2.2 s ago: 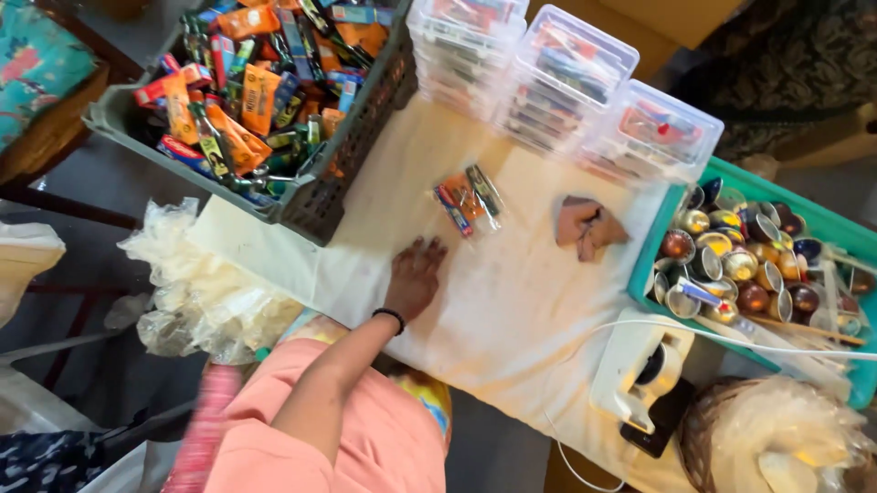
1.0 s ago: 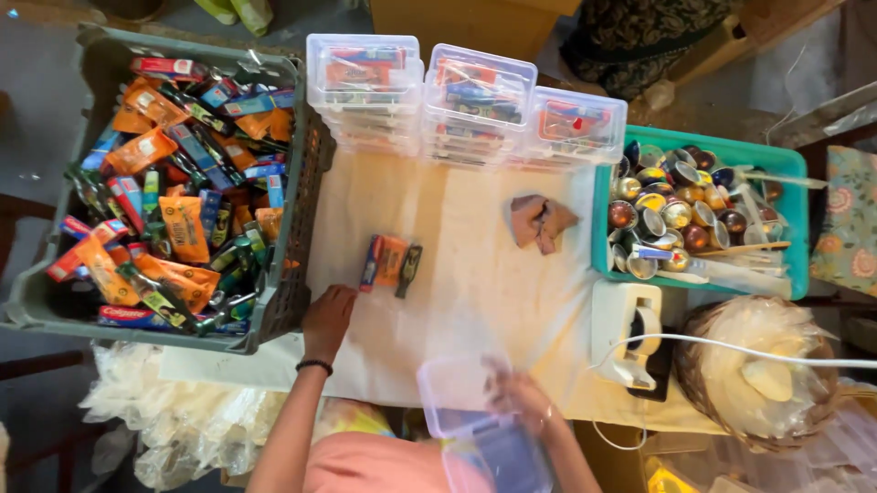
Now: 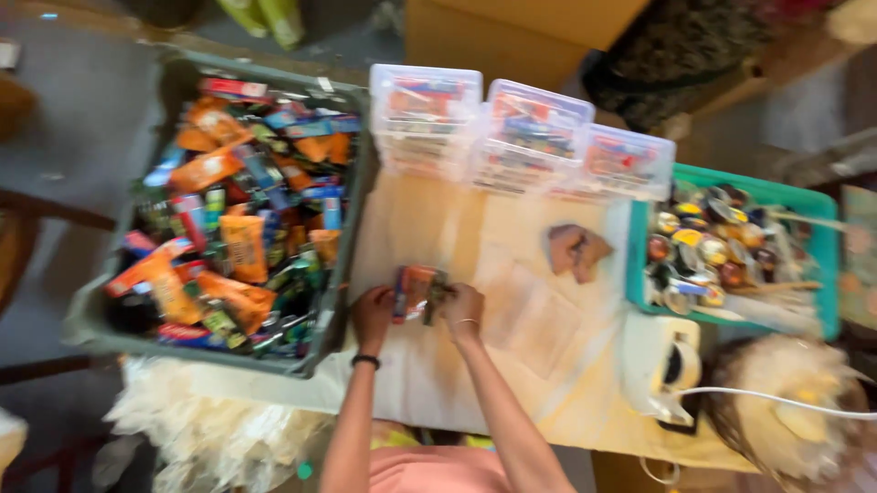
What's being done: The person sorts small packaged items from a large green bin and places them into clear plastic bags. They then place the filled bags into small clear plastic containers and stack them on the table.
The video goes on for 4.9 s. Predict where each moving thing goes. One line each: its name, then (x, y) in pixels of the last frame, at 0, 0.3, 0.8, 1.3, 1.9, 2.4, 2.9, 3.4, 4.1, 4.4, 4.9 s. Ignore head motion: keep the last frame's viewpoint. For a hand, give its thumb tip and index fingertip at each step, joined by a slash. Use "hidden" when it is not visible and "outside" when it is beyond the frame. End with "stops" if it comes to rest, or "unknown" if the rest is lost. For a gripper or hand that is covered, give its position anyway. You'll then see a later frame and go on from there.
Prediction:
clear bag filled with toiletries: (419, 294) (445, 296) (514, 288) (508, 290) (499, 291) (495, 299) (511, 342) (618, 211) (645, 176) stops
clear plastic lidded container: (529, 318) (529, 318) (529, 318) (518, 296) (503, 291) (496, 300) (511, 343) (624, 210) (640, 177) stops
left hand: (391, 291)/(388, 288) (410, 287)/(408, 284) (491, 275)/(490, 272) (484, 295)/(492, 267) (473, 271)/(469, 262) (463, 305)/(456, 297) (443, 309)/(433, 292) (423, 330)/(427, 316) (499, 328)/(505, 304) (691, 370)/(706, 369) (717, 393)/(727, 393)
right hand: (447, 291)/(446, 286) (478, 299)/(477, 295) (535, 296)/(544, 288) (520, 318)/(543, 291) (511, 296)/(523, 270) (493, 255)/(488, 255) (519, 346)/(511, 308) (615, 228)/(600, 228) (589, 440)/(576, 429) (734, 475)/(713, 476) (738, 398)/(766, 381)

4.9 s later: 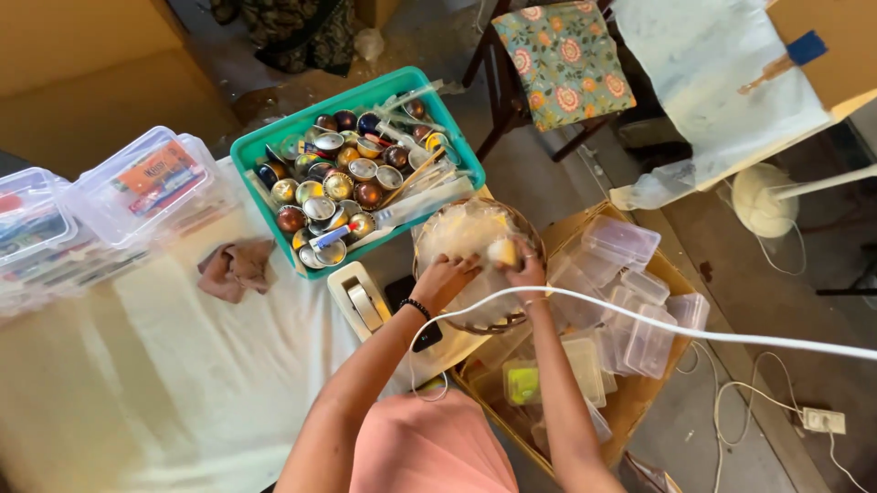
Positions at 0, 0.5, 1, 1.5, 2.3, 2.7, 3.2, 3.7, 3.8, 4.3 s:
smooth white stone: (504, 252) (544, 255) (509, 259) (527, 256) (499, 259) (502, 269) stops
small clear plastic bag: hidden hidden hidden (477, 243) (405, 245) (286, 337) (238, 348) (238, 393) (227, 376) (207, 378)
left hand: (463, 279)/(473, 273) (467, 268)/(466, 268) (464, 232)/(455, 232) (480, 261)/(471, 252) (400, 233)/(410, 230) (273, 352)/(272, 356) (203, 359)/(196, 361) (206, 397)/(205, 395) (191, 385)/(194, 384) (170, 369)/(169, 362)
right hand: (491, 268)/(504, 239) (544, 269)/(556, 241) (505, 272)/(522, 245) (520, 263)/(542, 241) (510, 255)/(524, 238) (597, 289)/(633, 278) outside outside outside (136, 365)/(117, 331)

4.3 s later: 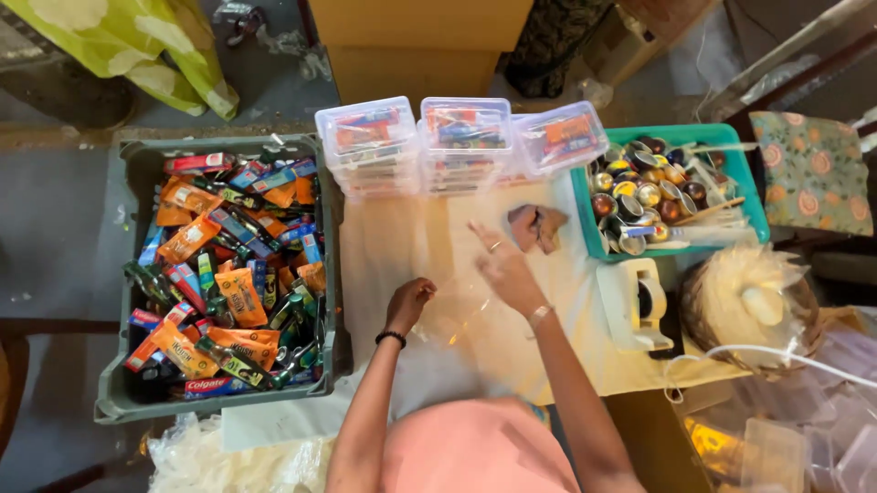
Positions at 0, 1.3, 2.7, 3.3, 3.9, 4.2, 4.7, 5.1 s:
small clear plastic bag: (456, 310) (434, 293) (442, 281) (441, 271) (432, 271) (438, 269) (432, 278) (443, 282)
small dark green bottle: hidden (282, 320) (438, 283) (422, 276) (420, 273) (425, 270) (427, 286) (424, 278)
small red and blue toothpaste box: (311, 248) (311, 248) (311, 248) (311, 248) (311, 248) (332, 228) (434, 274) (493, 330)
left hand: (431, 292)/(430, 286) (436, 295)/(428, 286) (462, 296)/(447, 276) (461, 302)/(445, 274) (442, 297)/(425, 273) (442, 304)/(427, 276) (450, 314)/(442, 286) (449, 312)/(444, 284)
right hand: (490, 271)/(482, 241) (300, 322)/(281, 303) (472, 305)/(470, 292) (469, 302)/(467, 306) (313, 296)/(295, 264) (331, 244)/(318, 219) (456, 291)/(455, 274) (507, 352)/(511, 334)

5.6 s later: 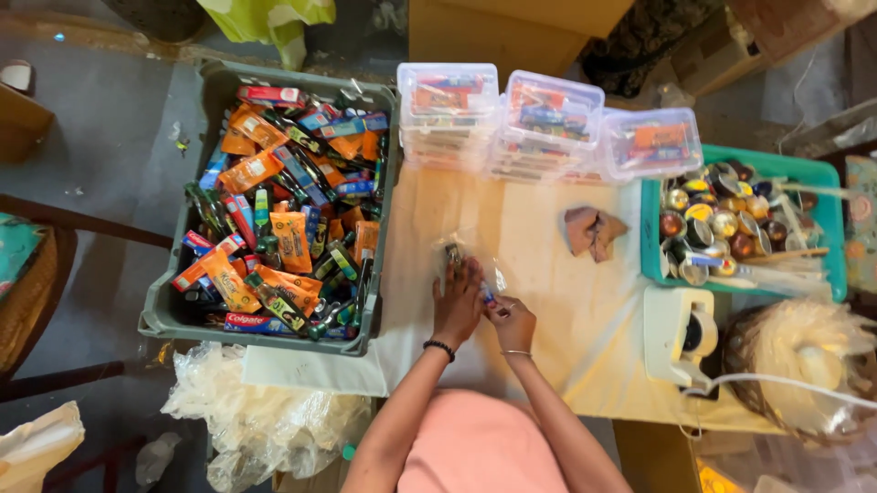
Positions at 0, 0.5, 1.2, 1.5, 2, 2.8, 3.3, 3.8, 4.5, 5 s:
small clear plastic bag: (469, 266) (454, 266) (455, 267) (454, 267) (453, 265) (439, 271) (440, 269) (434, 264) stops
small dark green bottle: (455, 260) (447, 282) (445, 281) (444, 282) (443, 279) (430, 287) (432, 282) stops
small red and blue toothpaste box: (482, 285) (456, 270) (455, 270) (454, 269) (451, 268) (437, 273) (437, 271) stops
small red and blue toothpaste box: (356, 188) (356, 188) (356, 188) (356, 188) (356, 188) (356, 188) (356, 188) (356, 188) (356, 188) (345, 173)
left hand: (480, 297)/(476, 266) (419, 260)/(409, 248) (422, 265)/(422, 265) (416, 270)/(414, 270) (458, 309)/(462, 307) (461, 313)/(462, 316) (468, 314)/(461, 306) (341, 186)/(340, 166) (322, 165)/(309, 147) (357, 182)/(346, 168)
right hand: (489, 309)/(495, 297) (476, 292)/(480, 283) (477, 294)/(480, 283) (478, 295)/(482, 283) (478, 300)/(479, 281) (473, 291)/(469, 281) (481, 289)/(478, 280) (500, 306)/(499, 295) stops

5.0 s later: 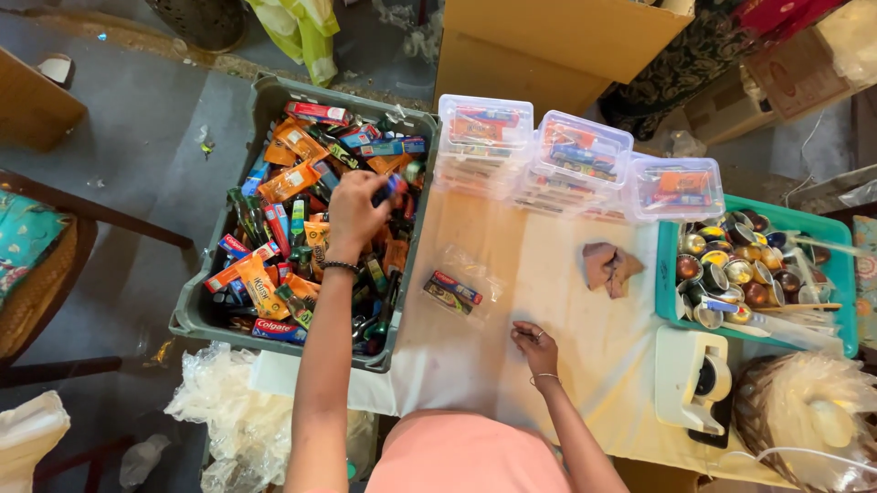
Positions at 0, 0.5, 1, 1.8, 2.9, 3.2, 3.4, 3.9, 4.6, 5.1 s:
small red and blue toothpaste box: (385, 190) (359, 196) (416, 196) stops
orange sachet: (289, 182) (289, 182) (289, 182) (292, 176) (447, 247) (460, 262) (458, 266) (473, 271) (506, 274) (508, 298)
left hand: (395, 200)/(385, 185) (336, 164)/(379, 179) (388, 205)/(367, 159) (315, 187)/(296, 149) (453, 252)/(471, 243) (463, 268)/(480, 264) (465, 273)/(477, 272) (475, 283)/(484, 283) (471, 251)/(476, 251) (456, 219)/(470, 218)
right hand: (515, 333)/(515, 324) (516, 333)/(516, 324) (517, 332)/(516, 323) (516, 330)/(516, 322) (474, 233)/(476, 229) (483, 244)/(491, 241) (484, 257)/(486, 253) (487, 277)/(485, 263) (517, 286)/(514, 281) (518, 309)/(517, 306)

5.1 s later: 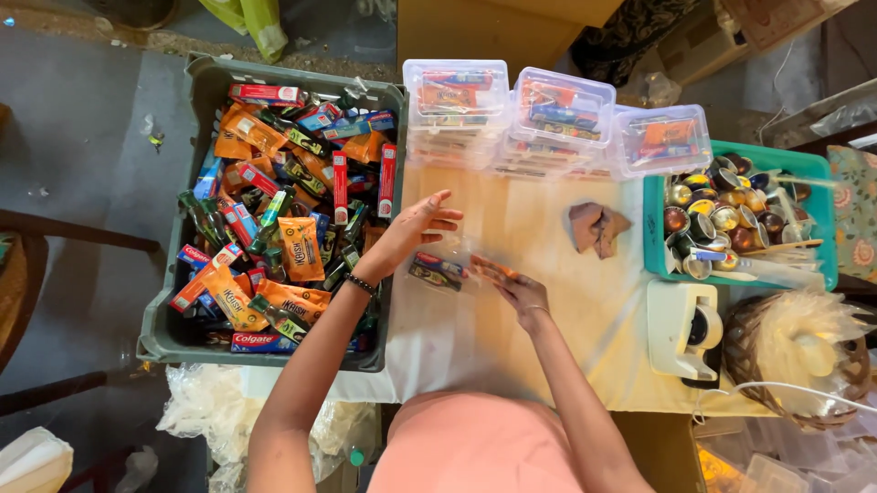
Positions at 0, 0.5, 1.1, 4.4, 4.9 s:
orange sachet: (495, 270) (474, 265) (489, 277) (442, 244) (442, 244)
clear plastic lidded container: hidden hidden hidden (713, 451) (528, 276)
left hand: (433, 197)/(448, 193) (435, 198)/(451, 196) (436, 198)/(453, 197) (510, 328)/(513, 323) (489, 291)/(484, 283)
right hand: (505, 279)/(504, 277) (495, 272)/(492, 267) (508, 279)/(505, 270) (699, 478)/(719, 468) (574, 290)/(560, 280)

